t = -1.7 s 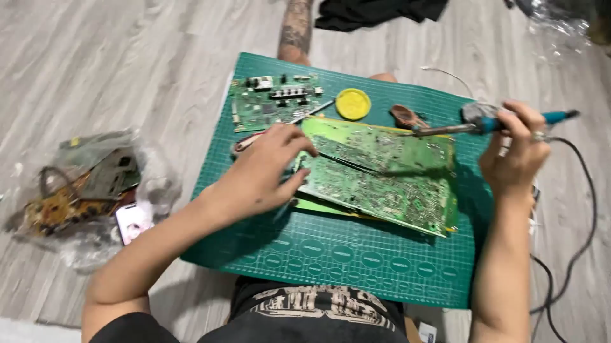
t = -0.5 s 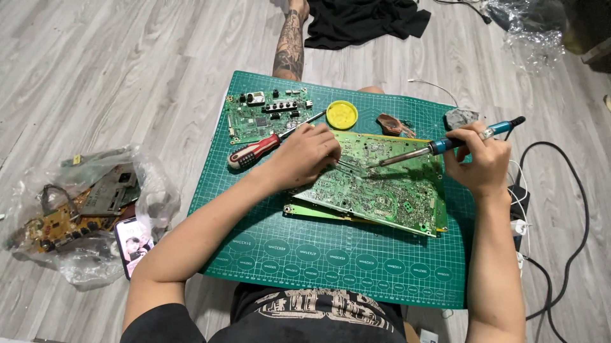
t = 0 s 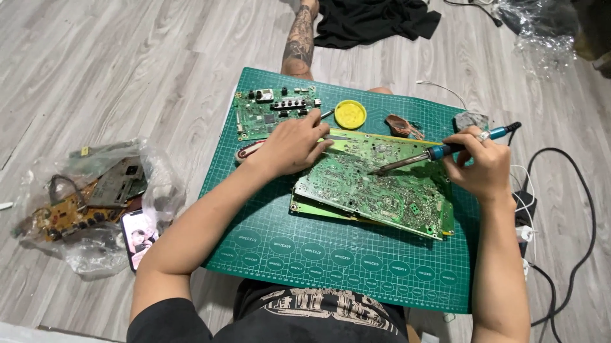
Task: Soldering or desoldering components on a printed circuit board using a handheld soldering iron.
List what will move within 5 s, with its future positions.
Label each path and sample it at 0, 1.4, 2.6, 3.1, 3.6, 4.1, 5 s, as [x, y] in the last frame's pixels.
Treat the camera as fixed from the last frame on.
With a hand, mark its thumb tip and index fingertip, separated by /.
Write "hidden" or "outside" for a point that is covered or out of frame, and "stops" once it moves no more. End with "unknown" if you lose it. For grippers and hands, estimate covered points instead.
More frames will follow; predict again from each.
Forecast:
metal tweezers: [332, 138] [340, 138] [335, 137] [347, 149] stops
large green circuit board with silver edge: [374, 187] [374, 187] [373, 190] [374, 186] [376, 181] [382, 173] [379, 173]
left hand: [330, 140]/[320, 131] [331, 139]/[330, 129] [344, 183]/[324, 141] [329, 212]/[332, 141] [338, 201]/[329, 145] [340, 195]/[333, 137] [346, 196]/[333, 146]

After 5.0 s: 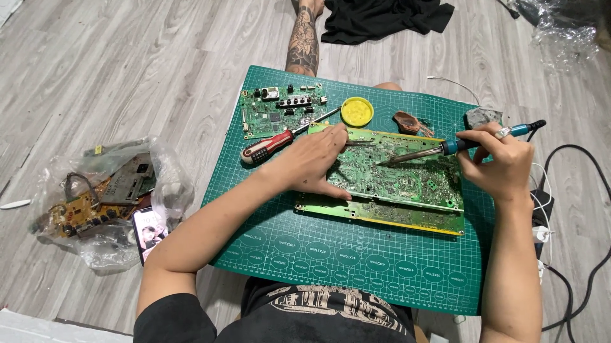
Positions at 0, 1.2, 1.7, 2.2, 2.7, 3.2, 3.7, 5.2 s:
left hand: [353, 193]/[340, 142] [353, 195]/[343, 139] [337, 192]/[336, 124] [333, 197]/[336, 130] [341, 192]/[344, 141] [348, 199]/[347, 145] [339, 194]/[337, 144] [331, 193]/[336, 141]

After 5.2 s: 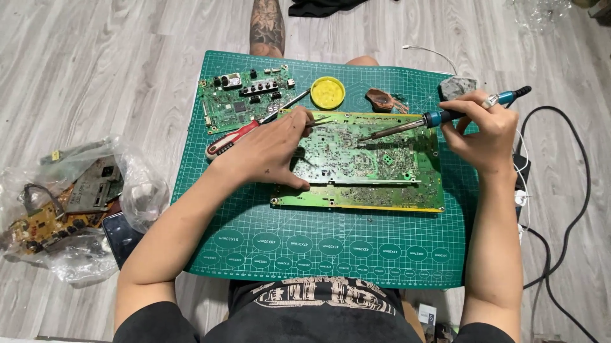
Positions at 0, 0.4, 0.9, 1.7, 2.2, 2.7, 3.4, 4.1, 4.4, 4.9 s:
metal tweezers: [317, 122] [320, 128] [319, 127] [318, 125] [320, 132] [323, 129] [322, 132] [308, 115] [302, 116] [323, 129]
large green circuit board with silver edge: [351, 151] [355, 153] [351, 156] [350, 157] [352, 158] [361, 156] stops
left hand: [306, 185]/[305, 130] [314, 183]/[311, 130] [306, 187]/[304, 137] [304, 189]/[303, 139] [309, 184]/[311, 132] [313, 188]/[316, 132] [319, 194]/[311, 140] [310, 142]/[305, 108] [315, 139]/[304, 117] [314, 137]/[307, 128]

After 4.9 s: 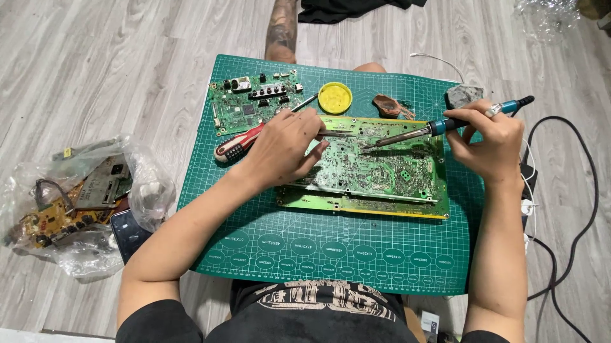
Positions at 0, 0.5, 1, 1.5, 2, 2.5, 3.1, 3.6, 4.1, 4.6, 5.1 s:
metal tweezers: [332, 132] [325, 150] [326, 150] [327, 148] [322, 151] [324, 143] [325, 136] [320, 138] stops
left hand: [323, 140]/[317, 131] [310, 147]/[320, 130] [310, 146]/[309, 135] [309, 141]/[306, 131] [308, 146]/[301, 136] [306, 143]/[299, 135] [310, 135]/[306, 130] [302, 131]/[299, 127] stops

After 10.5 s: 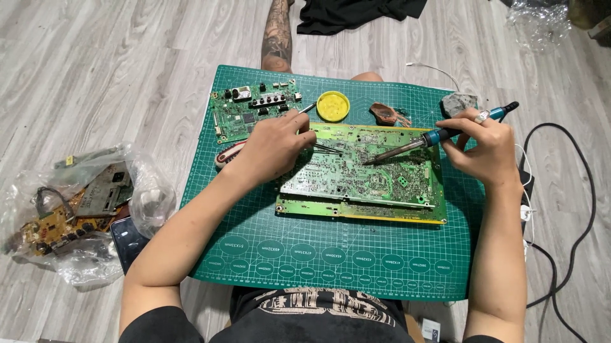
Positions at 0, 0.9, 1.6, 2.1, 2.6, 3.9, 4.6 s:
metal tweezers: [326, 148] [326, 160] [315, 136] [315, 136] [321, 143] [322, 143] [333, 159]
left hand: [303, 140]/[306, 139] [305, 149]/[309, 148] [288, 128]/[298, 123] [293, 127]/[297, 125] [306, 139]/[306, 133] [301, 134]/[303, 132] [317, 153]/[318, 144]

